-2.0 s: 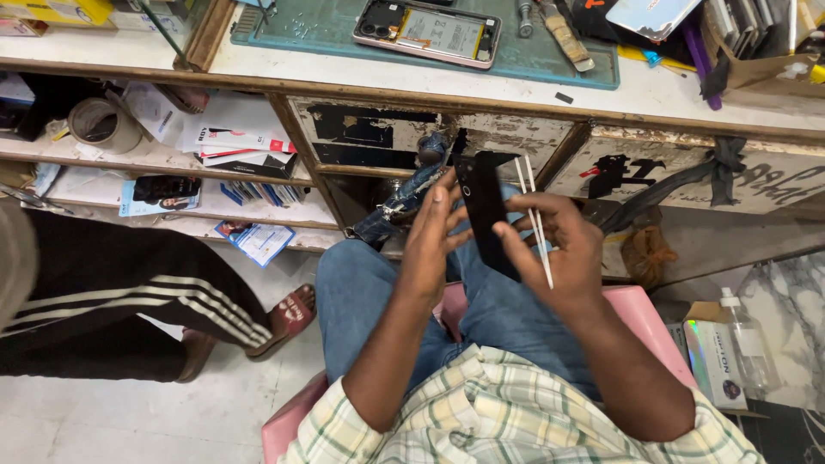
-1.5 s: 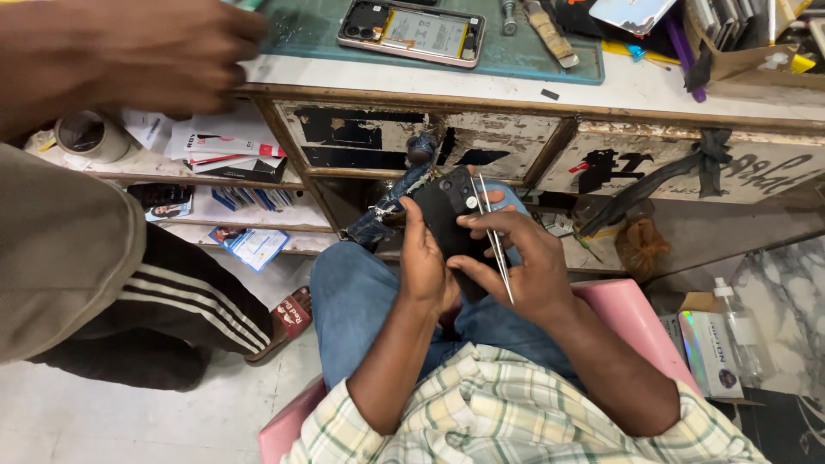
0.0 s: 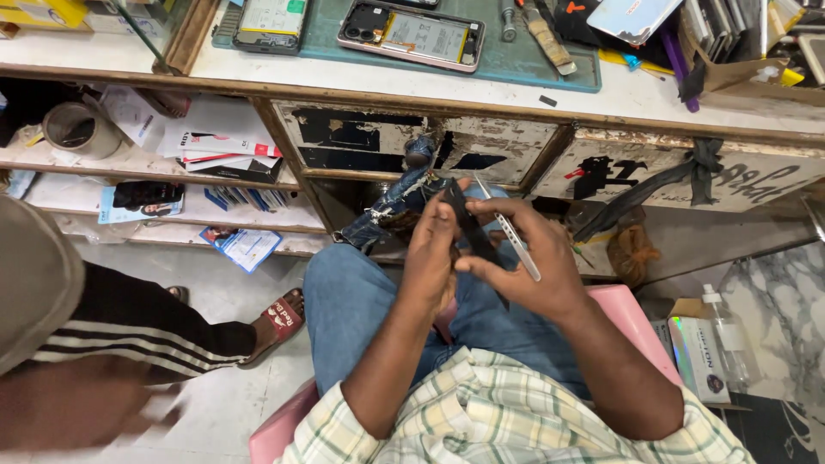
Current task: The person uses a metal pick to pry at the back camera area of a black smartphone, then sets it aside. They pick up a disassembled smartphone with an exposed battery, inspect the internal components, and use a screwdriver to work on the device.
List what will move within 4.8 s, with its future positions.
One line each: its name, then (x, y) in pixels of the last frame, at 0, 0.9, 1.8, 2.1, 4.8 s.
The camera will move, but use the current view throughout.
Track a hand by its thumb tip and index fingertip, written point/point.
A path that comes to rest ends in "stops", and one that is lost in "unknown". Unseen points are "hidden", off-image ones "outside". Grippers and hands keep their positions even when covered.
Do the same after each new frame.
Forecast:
black phone back cover: (473, 235) (499, 230) (493, 230) (493, 231) (449, 244)
metal tweezers: (508, 228) (553, 222) (548, 220) (547, 221) (488, 226)
left hand: (442, 203)/(465, 180) (472, 218)/(459, 171) (461, 229)/(483, 183) (461, 227)/(477, 181) unknown
right hand: (466, 265)/(482, 210) (503, 221)/(503, 195) (493, 225)/(497, 190) (491, 225)/(495, 189) (443, 239)/(444, 221)

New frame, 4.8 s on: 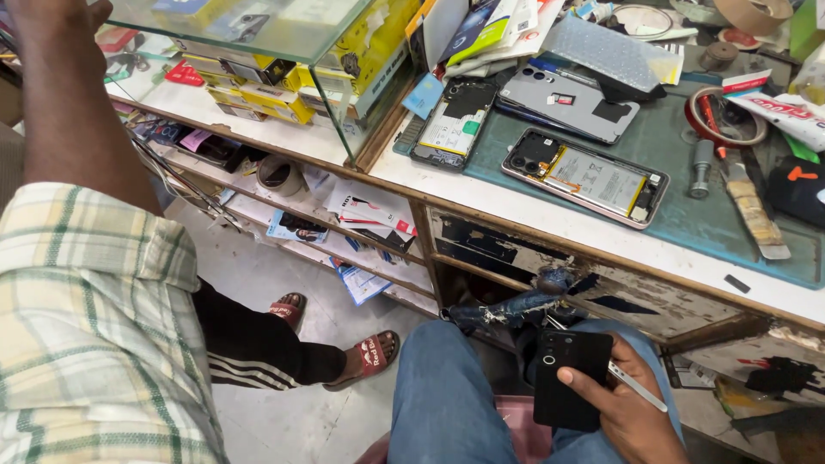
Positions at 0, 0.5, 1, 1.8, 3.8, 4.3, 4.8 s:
metal tweezers: (625, 378) (630, 380) (632, 380) (631, 379) (638, 386) stops
right hand: (565, 373)/(571, 348) (569, 372)/(575, 351) (571, 373)/(578, 350) (569, 372)/(577, 350) (575, 379)/(585, 361) (575, 378)/(585, 361) (574, 376)/(583, 355)

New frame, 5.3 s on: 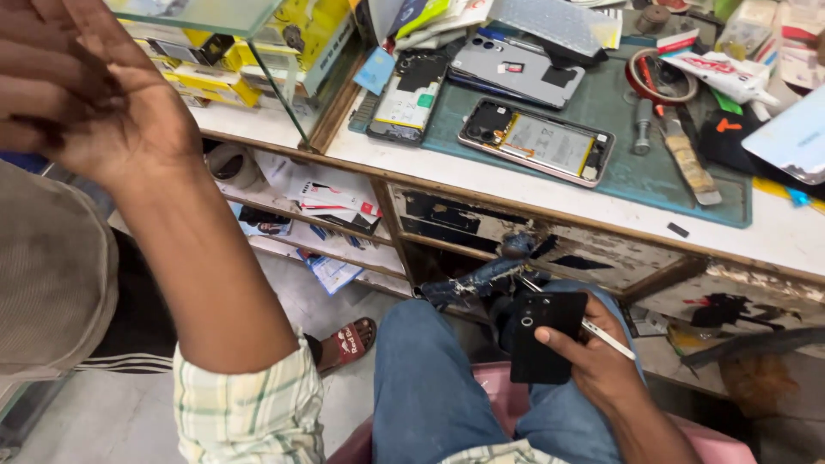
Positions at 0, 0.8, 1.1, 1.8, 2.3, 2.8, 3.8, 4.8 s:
black phone back cover: (547, 336) (569, 333) (571, 332) (596, 332) (605, 329) (614, 327) (558, 323) (539, 356)
metal tweezers: (599, 334) (627, 337) (626, 334) (658, 341) (666, 340) (676, 339) (595, 347) (615, 338)
left hand: outside/(10, 8) (230, 239)/(318, 135) (274, 239)/(366, 142) (655, 93)/(590, 95) (678, 61)/(652, 51) (669, 54)/(637, 57) (564, 355)/(565, 324) (514, 325)/(519, 324)
right hand: (542, 334)/(550, 306) (562, 330)/(572, 300) (564, 328)/(575, 298) (590, 329)/(606, 301) (598, 326)/(614, 294) (608, 323)/(627, 291) (571, 354)/(580, 326) (582, 334)/(582, 322)

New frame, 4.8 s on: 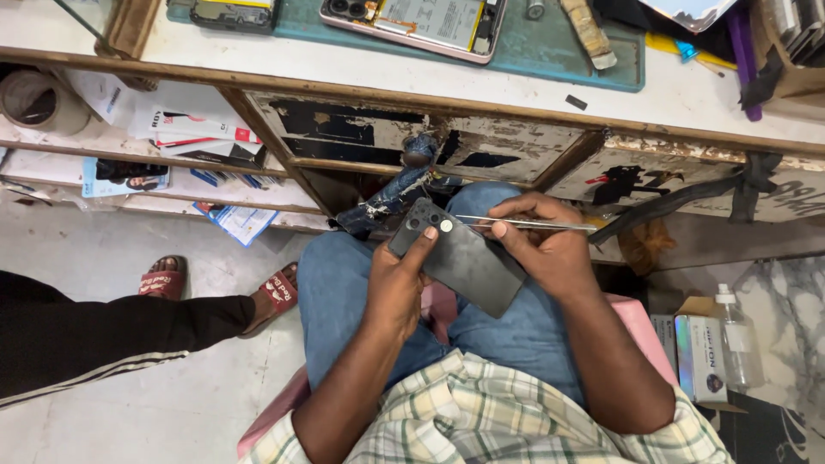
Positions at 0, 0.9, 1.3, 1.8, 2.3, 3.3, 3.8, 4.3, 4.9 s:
metal tweezers: (528, 223) (520, 230) (523, 228) (522, 228) (522, 235) stops
right hand: (497, 226)/(497, 214) (489, 237)/(491, 226) (490, 234)/(490, 224) (490, 234)/(490, 225) (488, 239)/(489, 229) (486, 244)/(486, 232) stops

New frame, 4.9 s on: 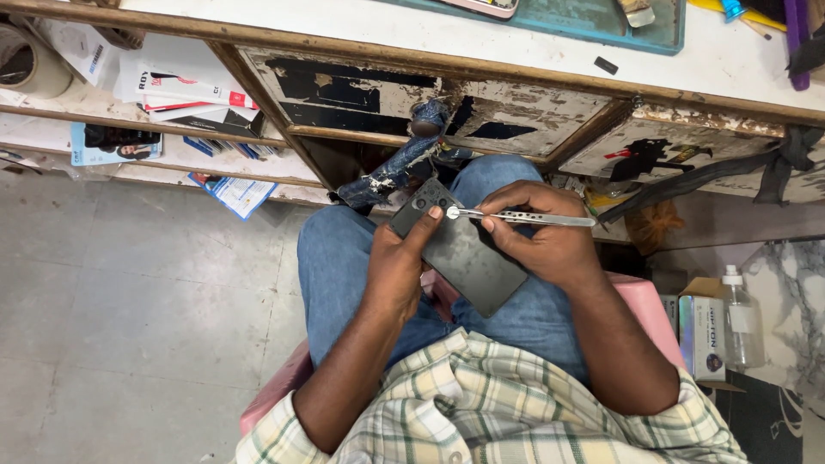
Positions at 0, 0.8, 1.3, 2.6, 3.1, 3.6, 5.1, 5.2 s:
black phone back cover: (462, 247) (454, 240) (422, 235) (431, 215) (432, 213) (437, 212) (444, 221) (446, 223)
metal tweezers: (528, 217) (537, 204) (536, 241) (486, 223) (488, 221) (487, 222) outside outside
opened pink-framed phone with exposed battery: (477, 4) (477, 4) (477, 4) (477, 4) (477, 4) (477, 4) outside outside
left hand: (434, 210)/(445, 218) (426, 205)/(434, 203) (388, 198)/(396, 187) (410, 197)/(418, 187) (413, 197)/(422, 187) (410, 198)/(425, 191) (412, 206)/(424, 202) (411, 205)/(424, 201)
right hand: (486, 223)/(488, 211) (507, 203)/(502, 190) (469, 258)/(442, 246) (449, 272)/(455, 198) (458, 265)/(461, 205) (460, 265)/(464, 207) (496, 39)/outside (498, 40)/outside

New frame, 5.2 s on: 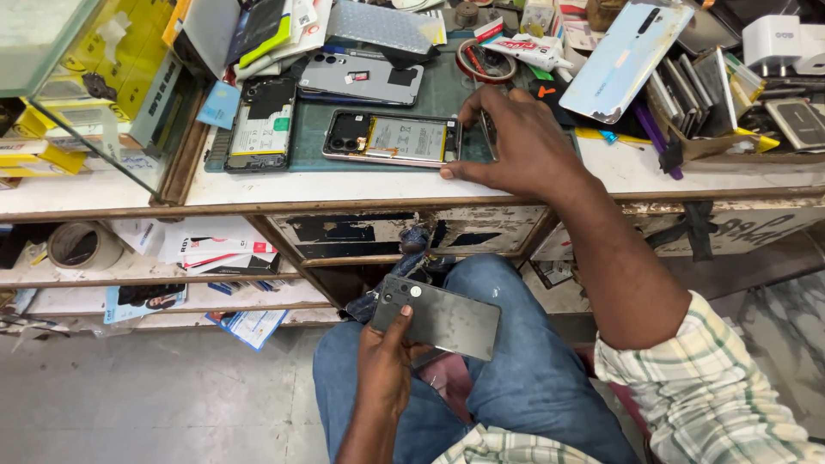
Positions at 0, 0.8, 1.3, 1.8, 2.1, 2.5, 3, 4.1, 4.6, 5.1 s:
black phone back cover: (438, 318) (437, 319) (434, 318) (418, 307) (418, 303) (431, 234) (391, 19) (400, 40) stops
metal tweezers: (487, 133) (477, 105) (477, 72) (462, 286) (462, 304) (501, 242) (429, 16) hidden hidden hidden
opened pink-framed phone with exposed battery: (392, 139) (367, 138) stops
left hand: (406, 308)/(417, 302) (408, 309)/(416, 304) (403, 308)/(410, 303) (401, 316)/(407, 304) (400, 317)/(406, 303) (398, 321)/(419, 291) (440, 329)/(450, 302) (448, 330)/(455, 310) (401, 335)/(443, 297) (454, 345)/(460, 315)
right hand: (449, 180)/(473, 119) (459, 114)/(464, 93) (455, 87)/(464, 68) (452, 343)/(447, 288) (453, 345)/(447, 306) (476, 285)/(479, 245) (411, 53)/(419, 15) (535, 107)/(583, 109) (418, 134)/(423, 74) (416, 173)/(407, 96)

